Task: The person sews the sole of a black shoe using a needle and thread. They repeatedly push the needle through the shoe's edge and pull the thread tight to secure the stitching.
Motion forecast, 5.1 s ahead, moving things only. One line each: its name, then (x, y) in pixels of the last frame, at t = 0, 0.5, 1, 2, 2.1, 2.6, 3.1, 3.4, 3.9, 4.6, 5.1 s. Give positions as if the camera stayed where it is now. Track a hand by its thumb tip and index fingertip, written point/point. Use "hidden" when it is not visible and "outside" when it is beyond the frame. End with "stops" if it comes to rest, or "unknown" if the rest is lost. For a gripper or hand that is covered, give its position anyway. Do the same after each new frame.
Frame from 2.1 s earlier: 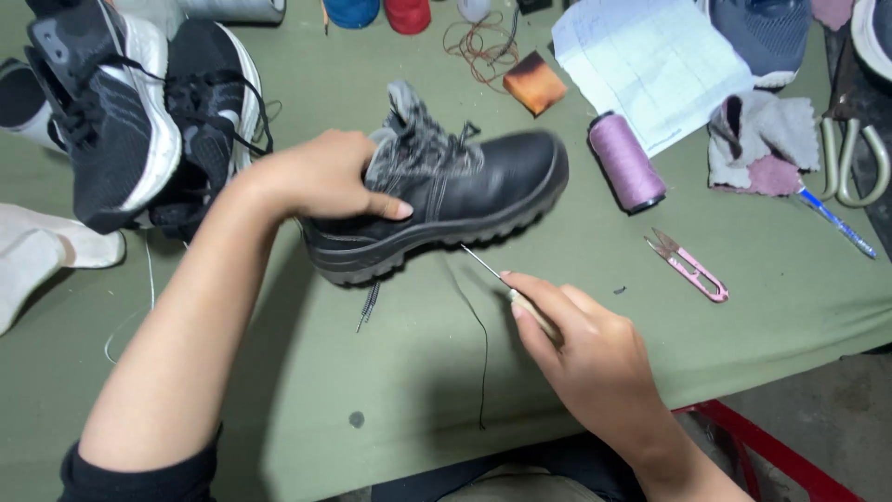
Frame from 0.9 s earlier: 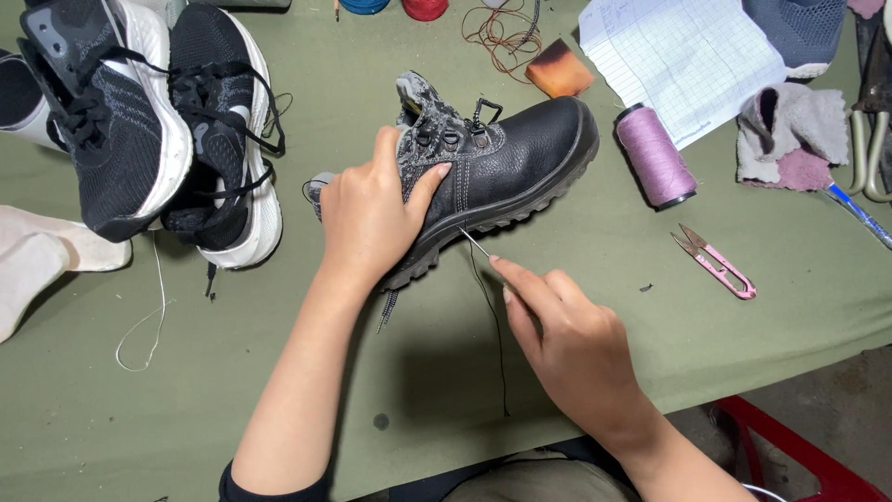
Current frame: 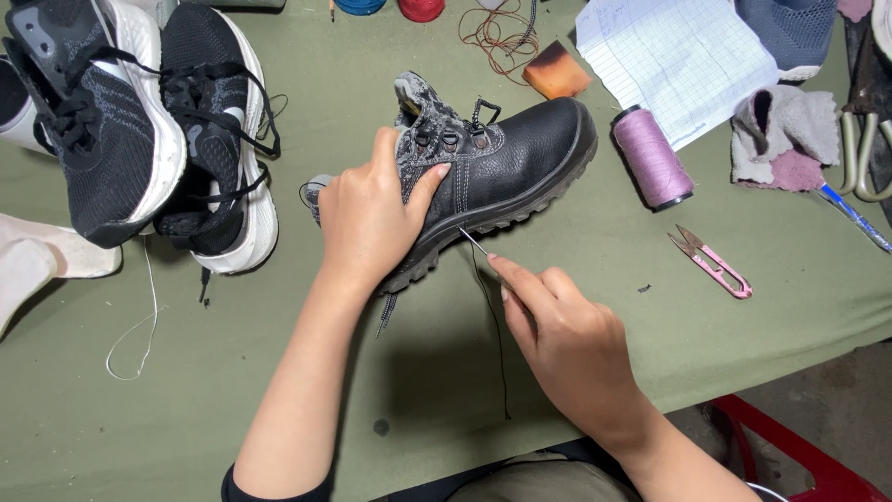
black leather work shoe: (457, 176) (456, 177) (448, 176) (457, 187) (457, 189) (473, 193) (464, 189) (465, 185) (458, 183) (465, 188) (476, 186)
wooden-handled sewing awl: (502, 272) (499, 267) (514, 247) (509, 251) (491, 239) (499, 251) (498, 254) (498, 252) (498, 249) (497, 245) (504, 257)
left hand: (440, 167)/(394, 145) (441, 168)/(394, 147) (413, 162)/(370, 152) (448, 193)/(411, 173) (450, 194)/(413, 175) (467, 210)/(436, 178) (443, 192)/(410, 161) (444, 190)/(409, 158) (444, 193)/(406, 159) (454, 199)/(416, 162) (462, 202)/(429, 174)
right hand: (513, 292)/(497, 260) (512, 283)/(496, 259) (553, 276)/(498, 237) (538, 275)/(503, 243) (547, 266)/(522, 248) (515, 258)/(519, 255) (514, 264)/(509, 257) (506, 246)/(509, 248) (510, 250)/(508, 244) (512, 271)/(487, 239) (523, 277)/(494, 247)

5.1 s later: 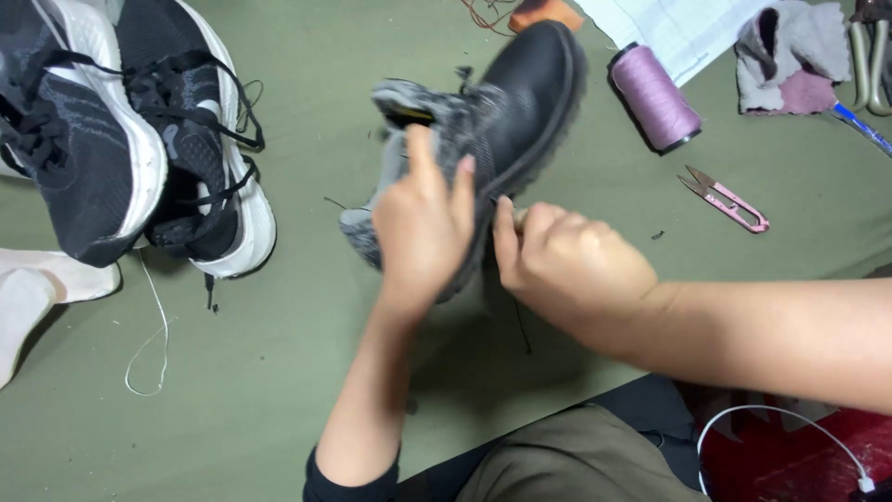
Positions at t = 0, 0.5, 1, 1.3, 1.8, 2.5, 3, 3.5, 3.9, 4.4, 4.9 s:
black leather work shoe: (479, 146) (509, 167) (506, 173) (503, 171) (500, 163) (504, 171) (507, 176) (499, 177) (496, 175) (489, 170) (488, 172)
wooden-handled sewing awl: (519, 218) (546, 251) (547, 258) (548, 262) (550, 267) (555, 270) (558, 269) (549, 268) stops
black sewing thread: (521, 321) (521, 321) (521, 321) (521, 321) (521, 321) (517, 309) (524, 314) (512, 309) (505, 312) stops
left hand: (467, 165)/(428, 140) (508, 234)/(510, 243) (525, 250)/(512, 247) (523, 245)/(515, 253) (493, 236)/(500, 232) (489, 222)/(496, 220) (488, 211)/(490, 227) (473, 240)/(487, 235) (456, 274)/(480, 268) (453, 274)/(473, 263) (453, 258)/(476, 253)
right hand: (541, 235)/(507, 208) (552, 262)/(543, 237) (556, 268)/(557, 269) (558, 252)/(574, 274) (538, 275)/(554, 252) (544, 276)/(566, 263) (546, 276)/(569, 268) (546, 276)/(566, 268) (550, 278)/(571, 272) (557, 267)/(561, 292) (558, 262)/(554, 293)

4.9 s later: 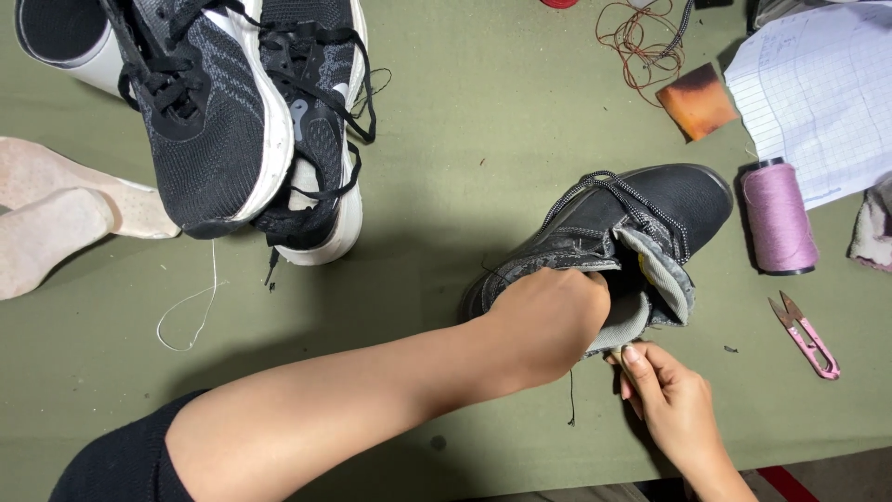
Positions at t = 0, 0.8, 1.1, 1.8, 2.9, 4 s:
black leather work shoe: (606, 251) (634, 268) (624, 265) (593, 228) (597, 231) (598, 223)
wooden-handled sewing awl: (619, 357) (624, 362) (632, 371) (607, 347) (608, 342) (613, 349)
black sewing thread: (571, 393) (591, 408) (586, 395) stops
left hand: (539, 322)/(567, 327) (637, 333)/(600, 363) (635, 374)/(591, 361) (563, 283)/(555, 295) (564, 273)/(573, 310) (558, 266)/(567, 291)
right hand: (630, 349)/(613, 375) (623, 357)/(625, 393) (624, 360)/(630, 399) (599, 339)/(594, 368) (603, 338)/(599, 336) (601, 345)/(606, 341)

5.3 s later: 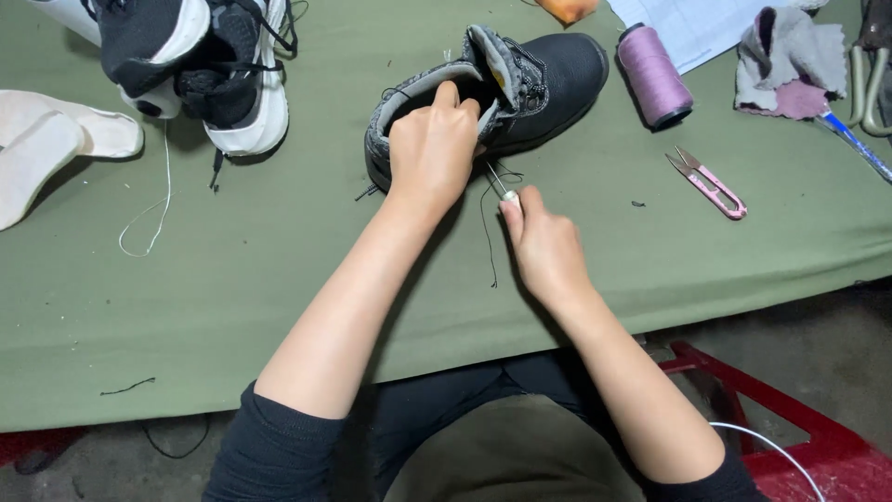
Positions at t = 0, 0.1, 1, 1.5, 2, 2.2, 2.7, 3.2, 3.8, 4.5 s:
black leather work shoe: (488, 100) (485, 100) (484, 91) (485, 75) (483, 91) stops
wooden-handled sewing awl: (511, 201) (523, 243) (596, 213) stops
black sewing thread: (485, 227) (487, 225) (485, 219) (481, 219) (481, 224) (481, 225) (484, 228) (484, 224) (486, 225) (483, 181)
left hand: (473, 143)/(458, 129) (469, 140)/(459, 130) (470, 165)/(466, 112) (468, 140)/(438, 116) (470, 189)/(472, 182) (476, 187)/(477, 181) (479, 193)/(477, 187) (467, 192)/(469, 193) (470, 194)/(474, 193) (413, 128)/(435, 131)
right hand: (506, 210)/(516, 230) (517, 237)/(538, 249) (527, 195)/(538, 171) (506, 178)/(502, 161) (501, 180)/(497, 173) (500, 176)/(497, 168) (493, 175)/(489, 166) (493, 178)/(496, 153) (487, 178)/(484, 175) (486, 199)/(485, 198)

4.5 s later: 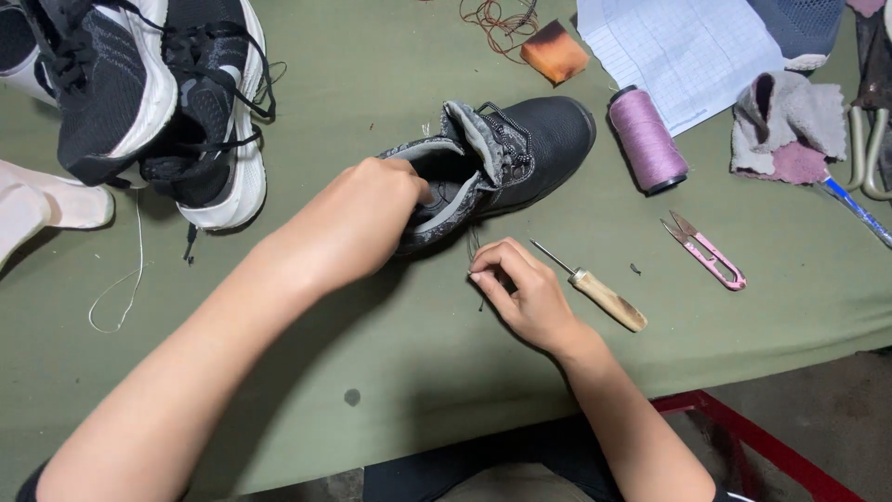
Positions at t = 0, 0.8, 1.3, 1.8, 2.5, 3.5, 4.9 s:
black sewing thread: (472, 254) (487, 268) (475, 268) (463, 266) (433, 270) (463, 249) (464, 240)
left hand: (396, 209)/(420, 209) (444, 213)/(457, 198) (433, 201)/(431, 204) (477, 200)/(480, 197) (436, 213)/(439, 207) (420, 179)/(415, 195) (385, 116)/(397, 148)
right hand: (476, 272)/(474, 272) (491, 313)/(500, 291) (474, 300)/(487, 310) (462, 290)/(470, 294) (433, 267)/(441, 271) (436, 292)/(444, 300) (448, 270)/(455, 289)

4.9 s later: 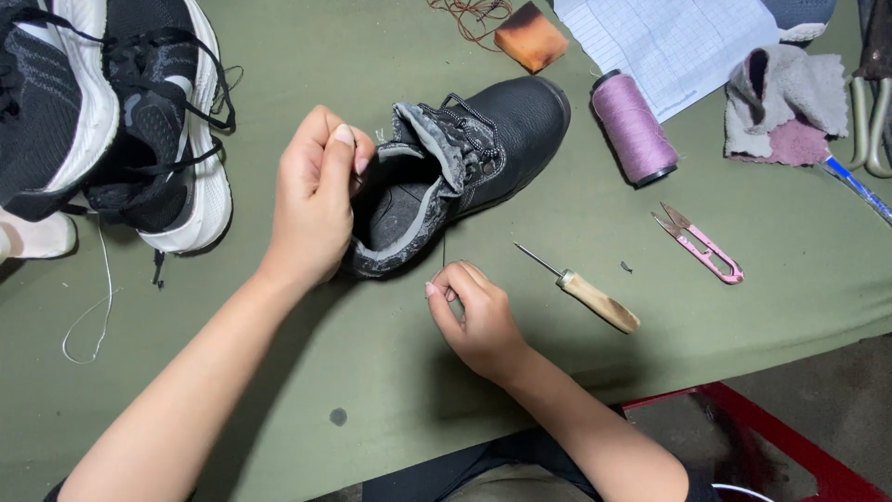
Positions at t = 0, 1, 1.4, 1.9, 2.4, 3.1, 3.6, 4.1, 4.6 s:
black leather work shoe: (446, 170) (444, 179) (445, 178) (438, 193) (438, 193) (441, 168) (422, 147) (407, 143) (411, 146)
wooden-handled sewing awl: (578, 287) (578, 287) (578, 287) (578, 287) (579, 290) (569, 279) (560, 285) (482, 257) (473, 258)
black sewing thread: (445, 251) (392, 209) (389, 201) (468, 267) (458, 246) stops
left hand: (343, 132)/(359, 166) (357, 142)/(367, 175) (349, 122)/(350, 159) (251, 237)/(218, 298) (315, 337)/(295, 319) (411, 239)/(401, 227) (377, 194)/(338, 185) (388, 178)/(330, 176) (389, 176)/(340, 140)
right hand: (430, 284)/(438, 304) (399, 281)/(391, 248) (405, 279)/(395, 257) (482, 348)/(470, 324) (603, 344)/(595, 319) (563, 290)/(567, 268) (562, 303)/(553, 261) (473, 263)/(467, 229) (468, 262)/(463, 231)

